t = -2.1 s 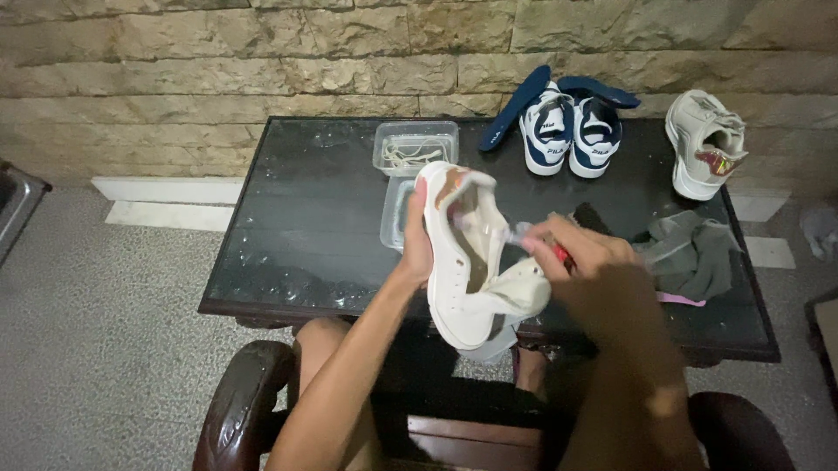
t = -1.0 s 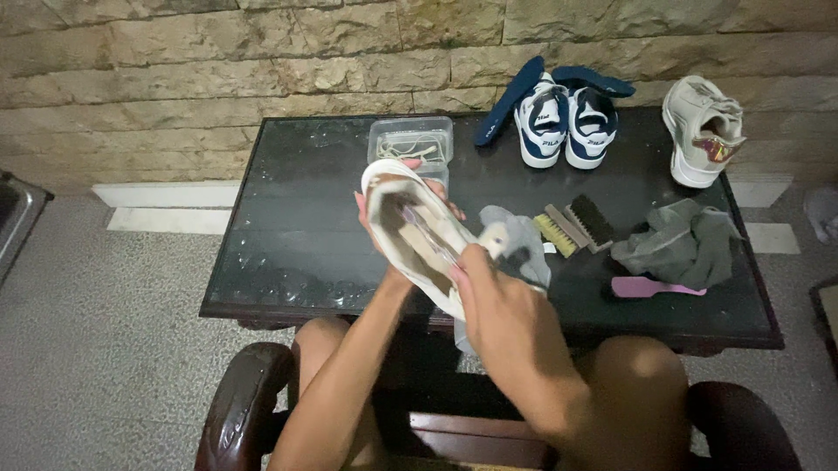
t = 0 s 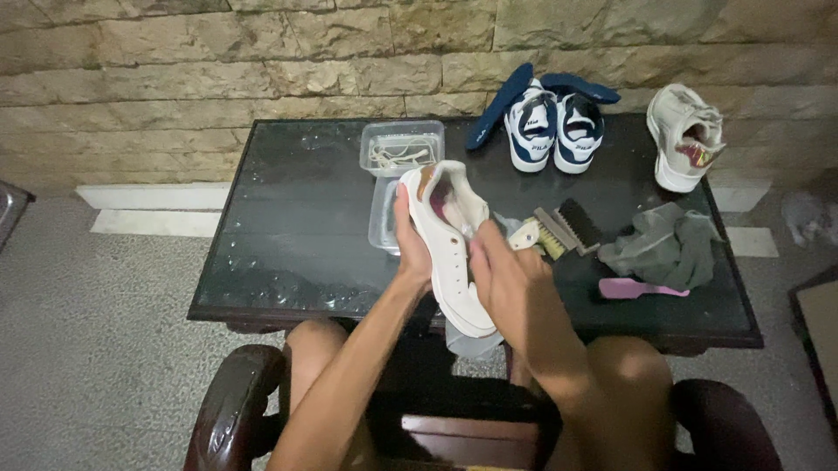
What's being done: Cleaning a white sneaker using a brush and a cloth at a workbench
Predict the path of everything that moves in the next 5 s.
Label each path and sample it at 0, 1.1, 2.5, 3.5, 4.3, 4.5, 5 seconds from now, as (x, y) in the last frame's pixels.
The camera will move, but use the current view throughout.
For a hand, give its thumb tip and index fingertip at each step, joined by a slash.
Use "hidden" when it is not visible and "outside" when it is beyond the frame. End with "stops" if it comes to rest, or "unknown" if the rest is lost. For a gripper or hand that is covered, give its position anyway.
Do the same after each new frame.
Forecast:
white unlaced sneaker: (453, 246) (352, 219) (349, 220) (414, 231) (439, 238) stops
toothbrush with red handle: (469, 230) (507, 167) (443, 212) (459, 243) (460, 254) (459, 252) (455, 237)
left hand: (405, 184)/(439, 168) (308, 174)/(341, 152) (287, 187)/(332, 135) (374, 173)/(413, 166) (379, 181)/(413, 163) (387, 179)/(424, 160) (396, 180)/(430, 161)
right hand: (472, 250)/(479, 251) (520, 197)/(518, 186) (466, 235)/(459, 225) (472, 264)/(466, 253) (462, 271)/(457, 260) (463, 268)/(457, 259) (458, 259)/(454, 254)

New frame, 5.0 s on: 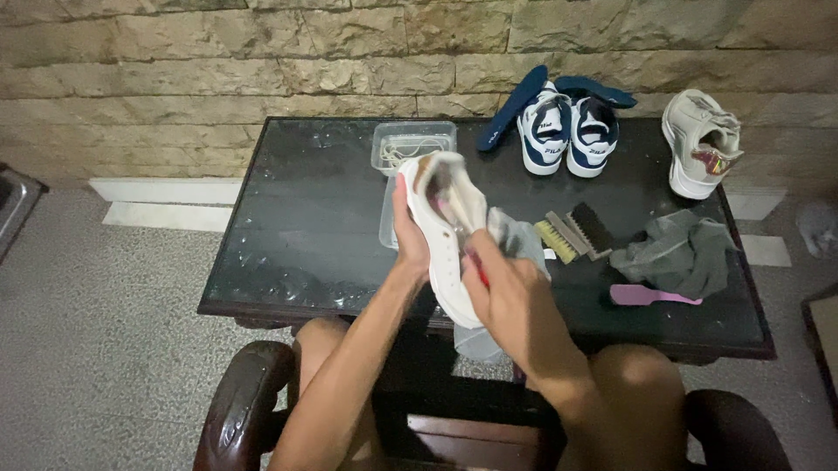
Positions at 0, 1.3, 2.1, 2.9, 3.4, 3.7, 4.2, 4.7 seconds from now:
white unlaced sneaker: (448, 235) (450, 230) (453, 229) (457, 228) (455, 236) (451, 232) (431, 241) (394, 247)
toothbrush with red handle: (465, 239) (469, 259) (479, 263) (484, 239) (482, 236) (472, 242) (458, 215) hidden
left hand: (406, 180)/(441, 162) (407, 173)/(440, 160) (408, 175)/(439, 159) (412, 168)/(446, 157) (410, 171)/(444, 159) (407, 168)/(440, 154) (374, 169)/(418, 157) (364, 185)/(404, 146)
right hand: (467, 262)/(463, 256) (462, 267)/(462, 264) (475, 269)/(480, 272) (485, 258)/(483, 255) (484, 254)/(482, 255) (473, 260)/(474, 261) (501, 257)/(479, 246) (455, 247)/(442, 220)

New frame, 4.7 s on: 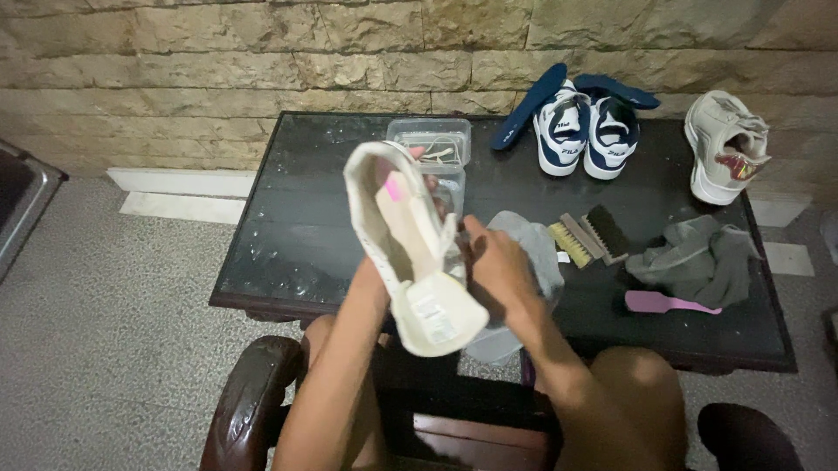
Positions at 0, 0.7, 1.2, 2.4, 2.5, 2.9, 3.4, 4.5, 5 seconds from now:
white unlaced sneaker: (406, 246) (400, 246) (384, 229) (492, 259) (486, 258) (487, 255) (483, 248) (475, 246) (477, 257)
toothbrush with red handle: hidden hidden (475, 222) (510, 242) (497, 242) (501, 235) (501, 230) (492, 222) (480, 229)
left hand: (377, 182)/(418, 144) (335, 161)/(413, 144) (315, 163)/(393, 135) (467, 190)/(500, 175) (460, 186)/(505, 194) (467, 192)/(498, 191) (456, 188)/(486, 185) (441, 185)/(474, 181) (446, 182)/(491, 210)
right hand: (468, 248)/(455, 220) (457, 249)/(456, 236) (497, 238)/(493, 239) (512, 263)/(518, 259) (498, 263)/(495, 258) (506, 252)/(501, 242) (506, 262)/(509, 250) (502, 250)/(501, 230) (493, 264)/(485, 259)

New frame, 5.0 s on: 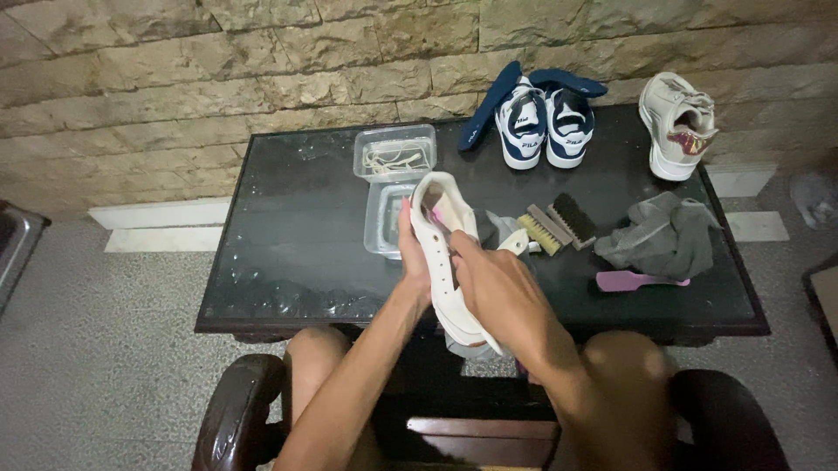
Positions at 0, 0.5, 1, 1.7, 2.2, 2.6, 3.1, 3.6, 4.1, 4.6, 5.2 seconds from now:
white unlaced sneaker: (446, 255) (448, 260) (447, 260) (456, 262) (450, 260) (454, 264) (450, 275) (448, 276) (448, 271) stops
toothbrush with red handle: (443, 228) (448, 219) (450, 217) (455, 226) (479, 228) (483, 220) (511, 212) (502, 217) (503, 220) stops
left hand: (409, 186)/(455, 209) (420, 200)/(458, 206) (415, 195)/(452, 196) (421, 201)/(459, 200) (424, 191)/(457, 189) (417, 189)/(451, 182) (437, 193)/(469, 185) (443, 191)/(466, 200) (441, 184)/(465, 204) (439, 187)/(466, 199) (438, 187)/(460, 210)
right hand: (458, 259)/(452, 256) (458, 258)/(453, 255) (464, 255)/(457, 244) (470, 248)/(462, 245) (496, 238)/(487, 233) (491, 230)/(486, 219) (530, 216)/(525, 209) (520, 220)/(512, 217) (525, 219)/(516, 221) (522, 214)/(518, 221) (520, 226)/(510, 230)

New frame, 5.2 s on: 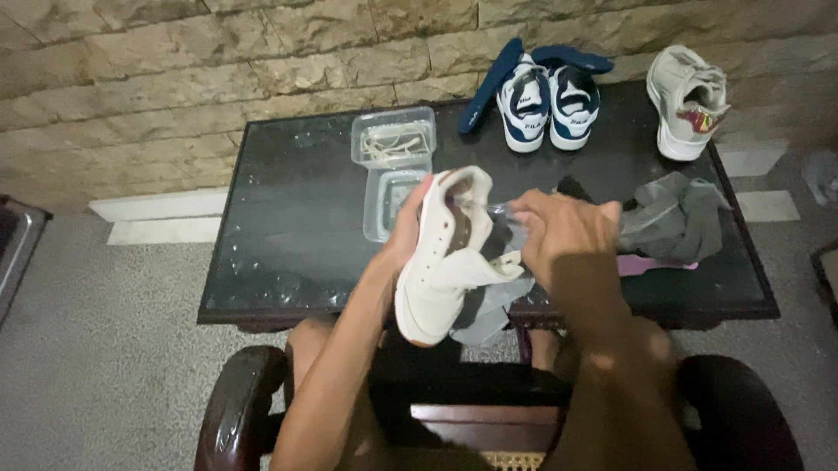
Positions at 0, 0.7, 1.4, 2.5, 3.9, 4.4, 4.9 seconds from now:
white unlaced sneaker: (443, 255) (347, 219) (330, 224) (400, 228) (427, 223) (446, 209) (442, 203)
toothbrush with red handle: (499, 209) (450, 196) (426, 206) (497, 169) (469, 207) (480, 204) (477, 218)
left hand: (435, 172)/(458, 196) (281, 158)/(326, 116) (271, 160)/(319, 122) (335, 152)/(379, 121) (373, 142)/(407, 115) (403, 132)/(438, 115) (392, 126)/(431, 110)
right hand: (520, 211)/(509, 216) (473, 212)/(462, 193) (445, 217)/(434, 210) (521, 192)/(512, 172) (488, 219)/(485, 213) (495, 222)/(494, 211) (497, 228)/(491, 222)

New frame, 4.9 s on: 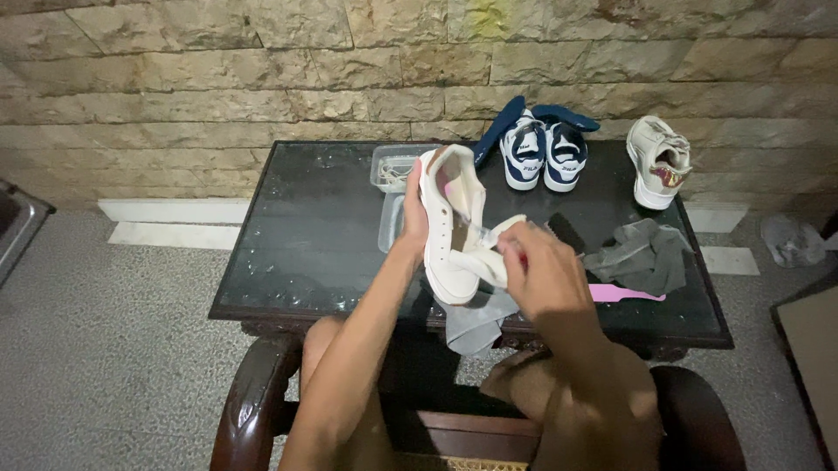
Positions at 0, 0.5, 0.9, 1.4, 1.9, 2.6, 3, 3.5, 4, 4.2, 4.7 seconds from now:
toothbrush with red handle: (488, 237) (488, 223) (480, 235) (479, 218) (478, 225) (478, 221) (483, 240) (484, 245) (489, 240) (476, 226) (465, 233)
left hand: (420, 157)/(452, 147) (425, 163)/(454, 150) (418, 165)/(445, 154) (424, 163)/(450, 148) (416, 167)/(442, 148) (420, 172)/(449, 158) (423, 177)/(456, 166) (417, 166)/(448, 155) (421, 175)/(449, 167) (405, 176)/(434, 166) (399, 188)/(423, 170)
right hand: (504, 246)/(500, 241) (497, 238)/(498, 238) (488, 249)/(488, 255) (492, 223)/(493, 221) (486, 239)/(486, 245) (489, 235)/(488, 236) (483, 245)/(483, 246) (488, 248)/(485, 246) (496, 248)/(498, 253) (487, 239)/(489, 243) (474, 248)/(477, 255)

